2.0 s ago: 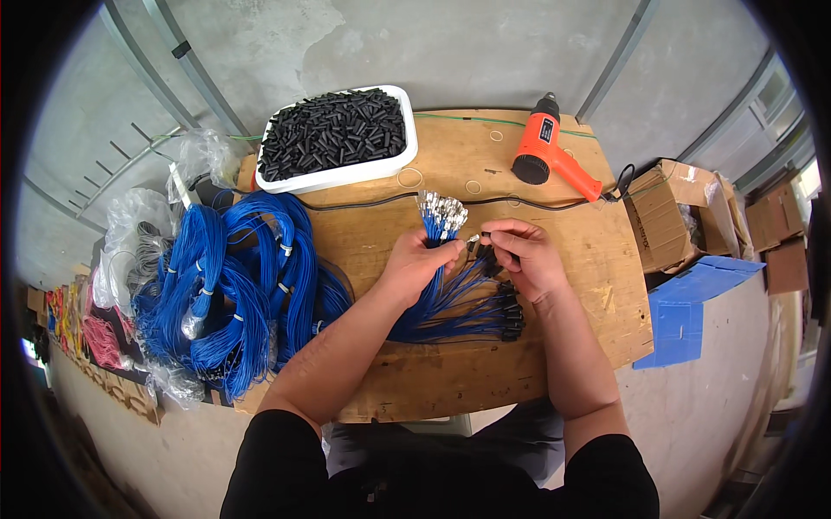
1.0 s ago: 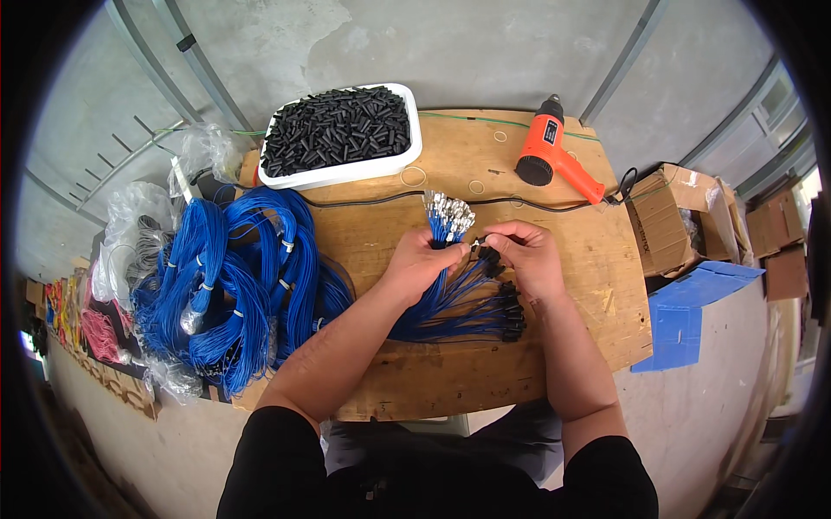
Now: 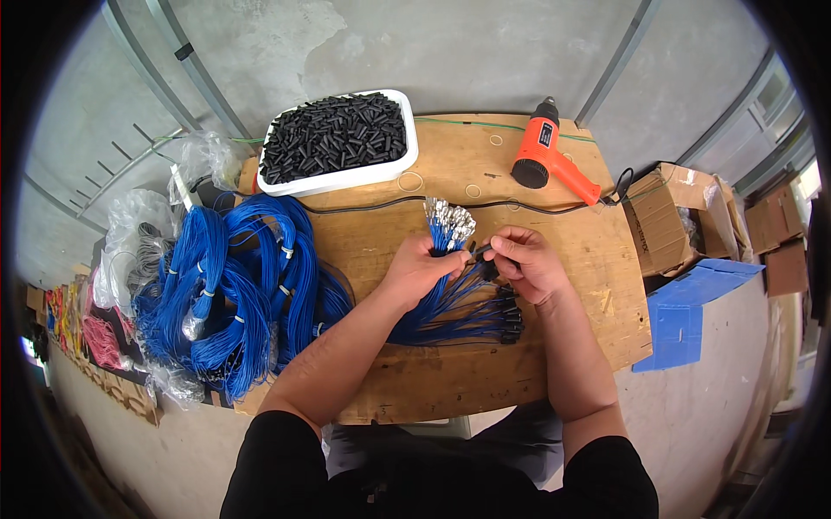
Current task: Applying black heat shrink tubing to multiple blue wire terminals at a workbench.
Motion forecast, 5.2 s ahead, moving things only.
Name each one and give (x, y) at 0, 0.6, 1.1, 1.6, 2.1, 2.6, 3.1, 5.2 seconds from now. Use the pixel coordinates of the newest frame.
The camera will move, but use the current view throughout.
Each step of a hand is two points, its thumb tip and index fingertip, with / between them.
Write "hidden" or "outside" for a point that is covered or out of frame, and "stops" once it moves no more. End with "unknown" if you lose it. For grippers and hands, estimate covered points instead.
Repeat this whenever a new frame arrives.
black heat shrink tube: hidden hidden hidden hidden hidden (510, 224) (487, 237) (488, 240)
right hand: (501, 233)/(492, 240) (495, 240)/(492, 234) (495, 239)/(492, 237) (500, 233)/(500, 240) (486, 243)/(493, 252) (519, 223)/(516, 215) (498, 233)/(497, 232) (505, 229)/(503, 233)

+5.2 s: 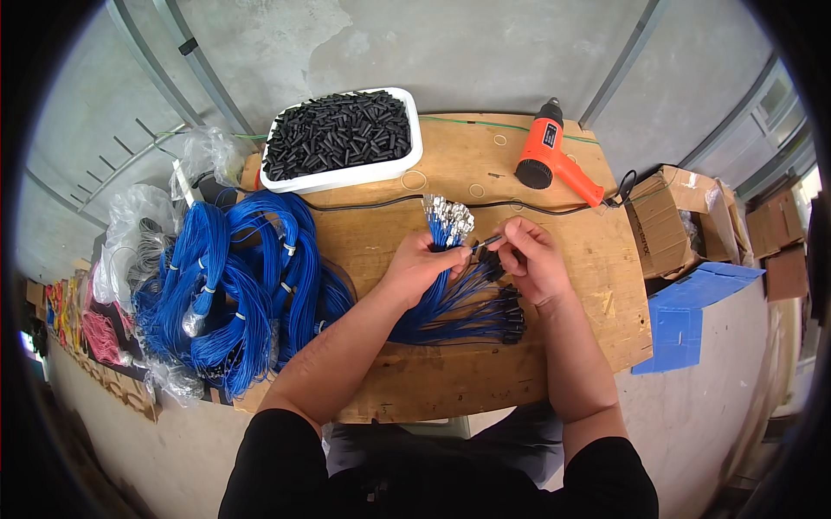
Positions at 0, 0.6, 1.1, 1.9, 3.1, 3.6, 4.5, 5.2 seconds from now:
black heat shrink tube: hidden hidden hidden (523, 237) (489, 239) (488, 241) stops
right hand: (508, 229)/(506, 233) (501, 237)/(495, 242) (512, 227)/(509, 227) (522, 232)/(518, 218) (497, 239)/(492, 232) (497, 243)/(497, 233) (500, 237)/(498, 233) (501, 235)/(495, 240)

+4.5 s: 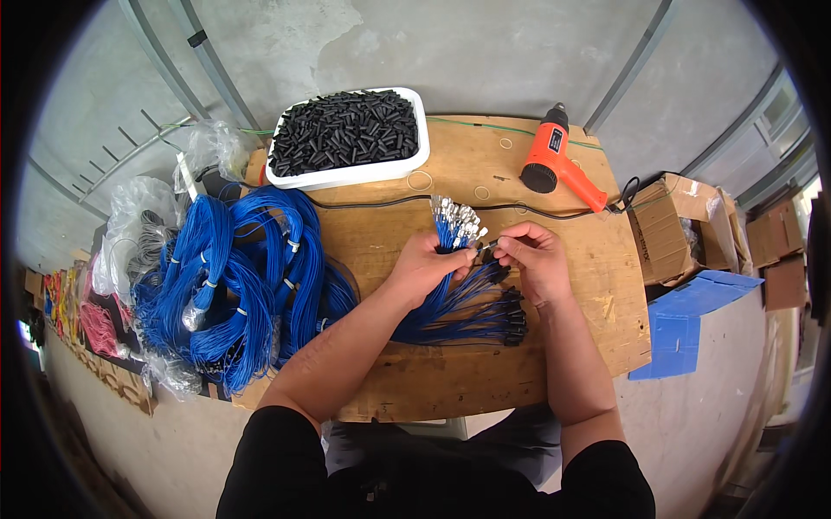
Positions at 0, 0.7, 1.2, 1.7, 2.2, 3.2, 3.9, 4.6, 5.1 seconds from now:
handful of black heat shrink tubes: hidden hidden hidden hidden hidden hidden (355, 117) (388, 95) (461, 108)
right hand: (504, 240)/(502, 235) (506, 237)/(499, 242) (525, 221)/(516, 233) (480, 270)/(475, 262) (499, 297)/(497, 290) (351, 153)/(346, 121) (346, 120)/(355, 113) (367, 93)/(380, 102) (460, 83)/(452, 90)

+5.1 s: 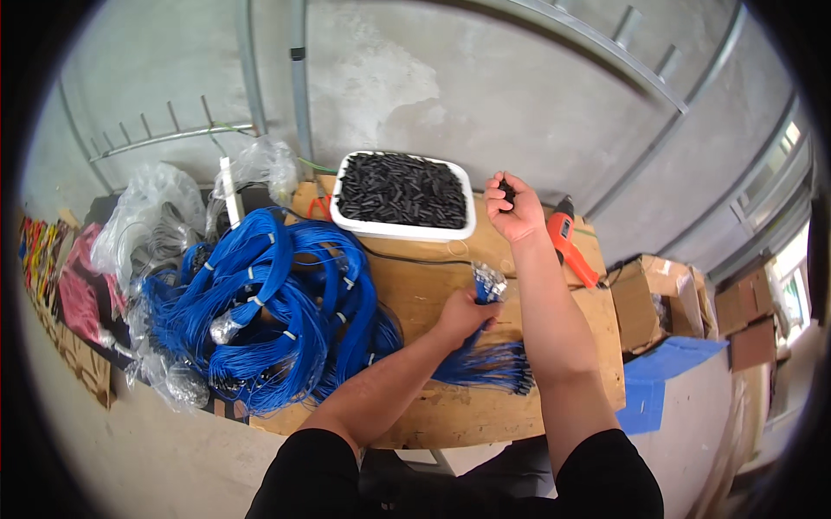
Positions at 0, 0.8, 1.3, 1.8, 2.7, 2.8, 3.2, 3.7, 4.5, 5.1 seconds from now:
handful of black heat shrink tubes: (506, 193) (532, 313) (540, 307) (539, 304) (537, 315) (537, 319) (535, 309) (537, 309) (535, 318) (533, 323)
right hand: (509, 173)/(503, 177) (516, 302)/(517, 306) (544, 291)/(533, 286) (544, 284)/(532, 287) (534, 299)/(526, 295) (530, 302)/(525, 296) (520, 308)/(517, 299) (521, 306)/(517, 298) (533, 298)/(523, 299) (528, 302)/(518, 305)

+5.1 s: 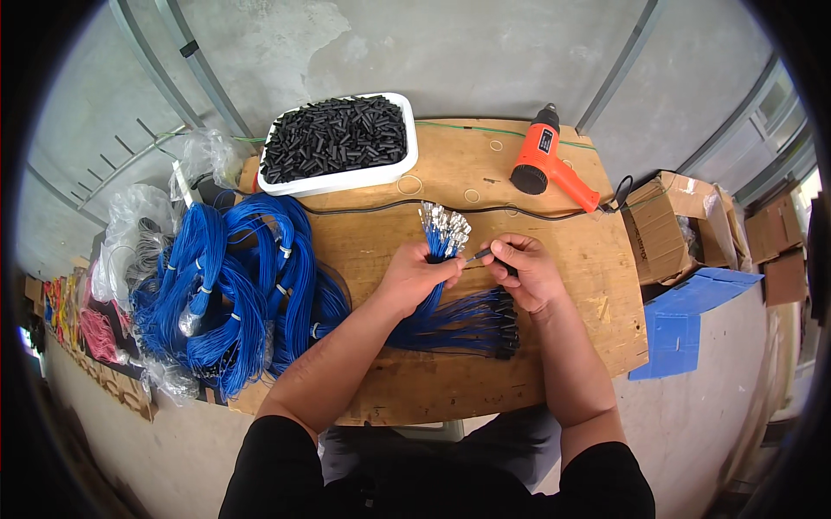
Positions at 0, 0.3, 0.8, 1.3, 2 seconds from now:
handful of black heat shrink tubes: (508, 267) (507, 267) (507, 269) (527, 255) (510, 258)
right hand: (496, 242)/(487, 246) (496, 244)/(486, 248) (494, 249)/(484, 250) (516, 231)/(507, 232) (486, 250)/(486, 250)

